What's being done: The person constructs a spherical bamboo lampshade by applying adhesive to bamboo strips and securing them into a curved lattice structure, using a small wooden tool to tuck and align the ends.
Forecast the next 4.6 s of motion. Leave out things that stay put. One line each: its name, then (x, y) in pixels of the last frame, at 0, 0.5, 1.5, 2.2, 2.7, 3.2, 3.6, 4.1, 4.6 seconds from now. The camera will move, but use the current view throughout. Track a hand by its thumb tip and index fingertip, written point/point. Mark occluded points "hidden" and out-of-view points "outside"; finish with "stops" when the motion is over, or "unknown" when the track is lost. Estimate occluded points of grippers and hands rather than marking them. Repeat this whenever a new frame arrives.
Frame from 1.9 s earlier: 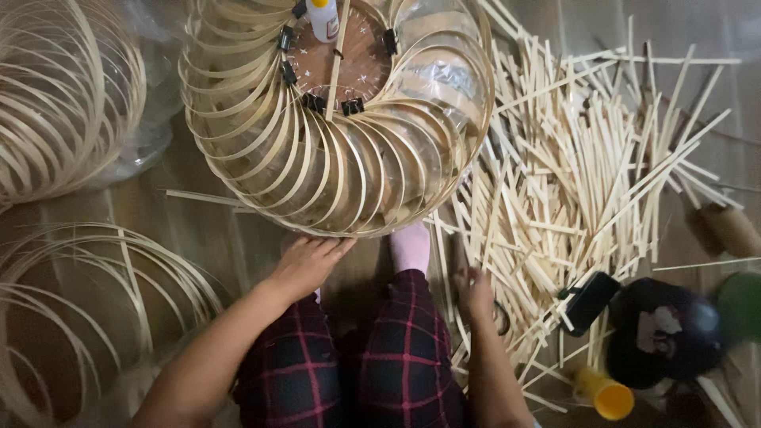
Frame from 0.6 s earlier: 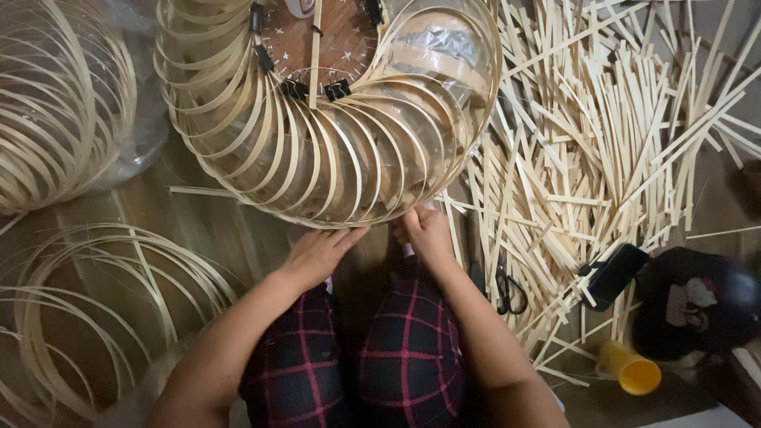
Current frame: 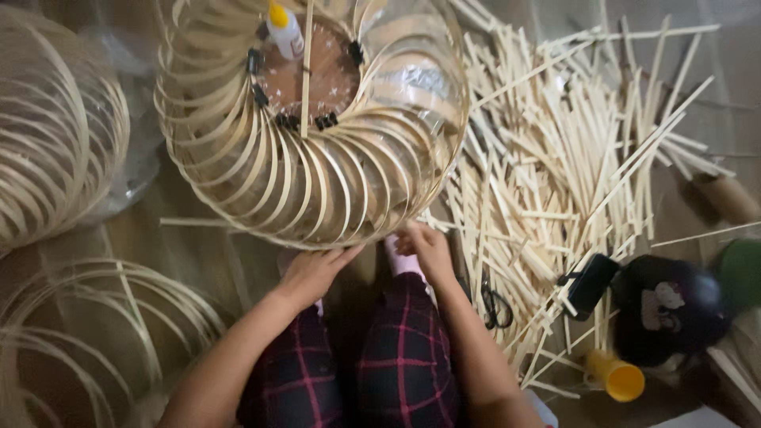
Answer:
round bamboo lampshade frame on mold: (312, 95) (307, 97) (300, 118) (300, 118) (300, 118) (320, 117) (327, 117) stops
flat bamboo strip: hidden hidden (528, 197) (557, 217) (410, 214) (413, 181) (376, 181) (373, 180) (375, 145)
left hand: (329, 264)/(362, 241) (333, 264)/(339, 250) (265, 257)/(260, 257) (201, 249)/(194, 241) (330, 185)/(341, 175) (307, 190)/(295, 160) (344, 198)/(321, 158) (343, 196)/(320, 159) (346, 193)/(324, 153)
right hand: (411, 222)/(398, 232) (451, 150)/(444, 155) (500, 206)/(505, 194) (532, 240)/(524, 239) (469, 245)/(461, 240) (419, 190)/(414, 171) (400, 175)/(381, 158) (397, 166)/(377, 155) (413, 162)/(396, 142)

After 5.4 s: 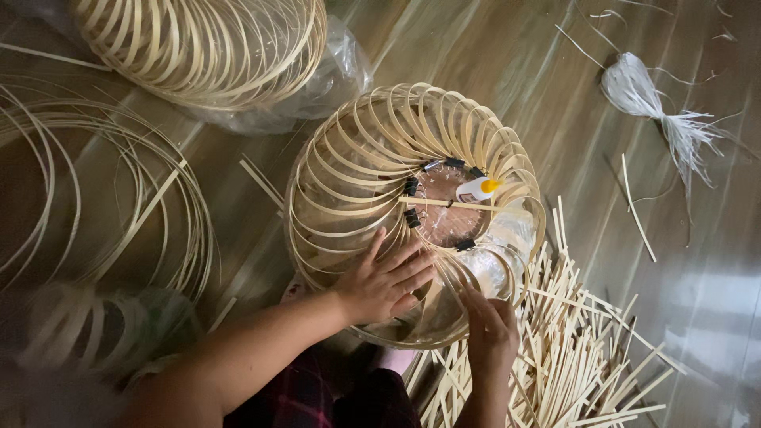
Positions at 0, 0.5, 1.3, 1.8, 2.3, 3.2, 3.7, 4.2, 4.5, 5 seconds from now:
white glue bottle with yellow cap: (476, 190) (476, 190) (482, 193) (468, 300) (447, 301) (451, 294) (454, 291) (512, 250) (479, 197) (471, 194)
flat bamboo strip: (455, 283) (453, 283) hidden hidden hidden hidden hidden hidden hidden (474, 317)
left hand: (416, 301)/(433, 267) (415, 300)/(432, 267) (422, 307)/(439, 274) (426, 307)/(444, 277) (429, 311)/(445, 275) (423, 307)/(440, 275) (420, 304)/(447, 276) (428, 306)/(445, 275) stops
right hand: (468, 303)/(470, 291) (466, 299)/(468, 286) (471, 195)/(496, 189) (455, 312)/(473, 291) (433, 307)/(459, 297) (443, 307)/(467, 297) (448, 302)/(471, 293) (489, 260)/(507, 243) (462, 196)/(492, 183) (469, 263)/(475, 241)

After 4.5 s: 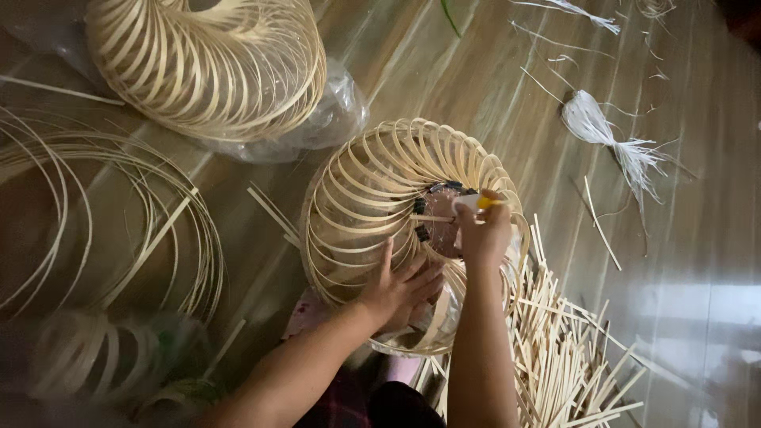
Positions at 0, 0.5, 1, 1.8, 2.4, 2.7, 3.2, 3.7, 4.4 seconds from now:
black binder clip: (468, 254) (469, 253) (477, 249) (434, 257) (435, 248) (435, 248) (435, 248) (435, 241) (449, 246)
flat bamboo strip: hidden (473, 312) (480, 332) (471, 324) (486, 336) (493, 343) hidden hidden (479, 307)
flat bamboo strip: hidden (483, 308) (490, 329) (494, 332) (498, 335) (507, 343) hidden hidden (490, 302)
right hand: (458, 204)/(483, 193) (468, 262)/(473, 242) (479, 257)/(482, 244) (440, 259)/(446, 243) (456, 389)/(456, 380) (452, 375)/(457, 363) (456, 284)/(467, 264) (441, 243)/(444, 237) (470, 318)/(488, 302)

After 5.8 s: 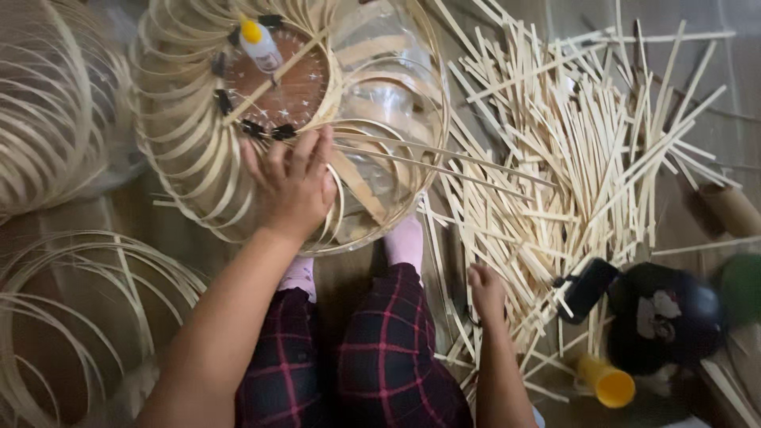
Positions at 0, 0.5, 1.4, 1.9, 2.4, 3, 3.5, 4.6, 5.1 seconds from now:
round bamboo lampshade frame on mold: (289, 105) (306, 78) stops
wooden-handled knife: (471, 297) (466, 253) (465, 273) (413, 255) (391, 248) (388, 246) (384, 244) (364, 227) (275, 237)
flat bamboo strip: (440, 170) (448, 111) stops
flat bamboo strip: (449, 155) (441, 95) stops
left hand: (327, 174)/(327, 129) (241, 235)/(208, 221) (297, 232)/(292, 225) (275, 238)/(280, 223) (279, 235)/(282, 221) (278, 234)/(283, 221) (279, 234)/(284, 220) (298, 259)/(279, 213) (314, 217)/(325, 206)
right hand: (471, 269)/(473, 264) (453, 266)/(462, 254) (428, 275)/(436, 260) (370, 249)/(385, 235) (355, 247)/(366, 231) (358, 242)/(365, 231) (353, 241)/(361, 228) (341, 232)/(351, 218) (453, 165)/(475, 128)

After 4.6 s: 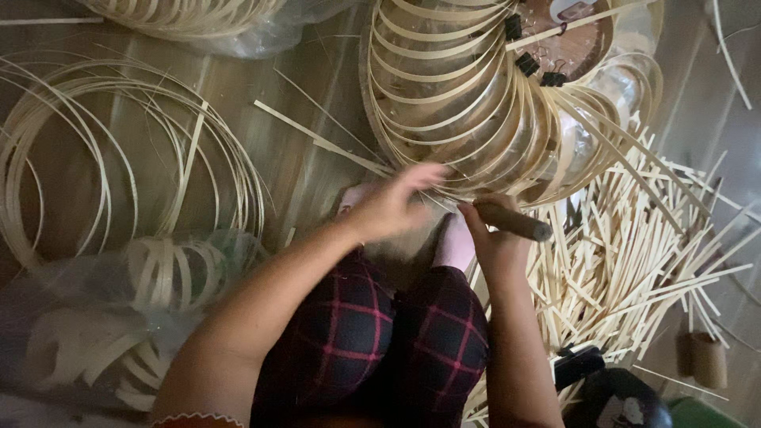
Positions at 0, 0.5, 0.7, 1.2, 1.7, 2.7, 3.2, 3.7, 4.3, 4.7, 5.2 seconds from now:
wooden-handled knife: (502, 218) (491, 185) (491, 186) (484, 181) (485, 178) (481, 197) (461, 216) (451, 203) (457, 206) (568, 265) (536, 258)
flat bamboo strip: (624, 160) (624, 160) (624, 160) (579, 149) (559, 148) (539, 149) (538, 143) (533, 141) (531, 146) (526, 142) (526, 142)
left hand: (434, 215)/(447, 165) (525, 186)/(541, 181) (526, 186)/(539, 181) (520, 177)/(535, 173) (522, 172)/(538, 172) (518, 192)/(531, 188) (494, 225)/(510, 217) (487, 207)/(500, 205) (497, 211)/(509, 206) (501, 213)/(519, 167) (480, 200)/(498, 177)
right hand: (464, 211)/(482, 203) (583, 206)/(635, 185) (552, 222)/(578, 207) (582, 210)/(583, 222) (486, 217)/(492, 219) (470, 205)/(477, 201) (462, 217)/(469, 202) (467, 205)/(470, 199) (453, 218)/(461, 203) (533, 240)/(534, 235) (511, 240)/(520, 234)

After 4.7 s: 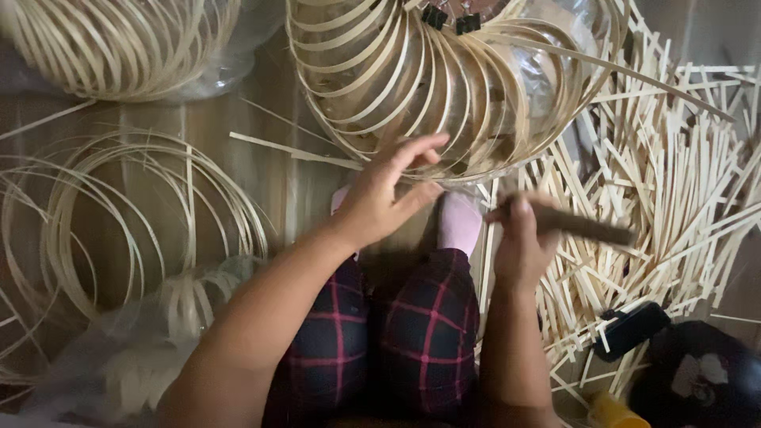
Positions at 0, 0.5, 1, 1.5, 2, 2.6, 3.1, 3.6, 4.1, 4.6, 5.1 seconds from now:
wooden-handled knife: (559, 221) (522, 222) (511, 221) (503, 211) (504, 237) (501, 237) (502, 240) (503, 240) (503, 239) (490, 194) (440, 200)
flat bamboo strip: (612, 67) (612, 67) (612, 67) (612, 67) (612, 67) (612, 67) (612, 67) (612, 67) (612, 67) (612, 67) (590, 61)
left hand: (447, 189)/(451, 136) (431, 180)/(442, 151) (428, 180)/(439, 151) (428, 181)/(439, 152) (425, 180)/(436, 154) (422, 181)/(433, 152) (423, 180)/(433, 154) (423, 179)/(431, 152) (423, 181)/(433, 153) (478, 229)/(498, 186) (478, 200)/(493, 193)
right hand: (514, 203)/(515, 198) (490, 210)/(498, 200) (478, 211)/(488, 199) (468, 202)/(476, 192) (475, 226)/(483, 214) (470, 224)/(479, 212) (472, 227)/(482, 216) (472, 227)/(483, 215) (471, 226)/(482, 215) (458, 187)/(468, 164) (620, 116)/(701, 65)

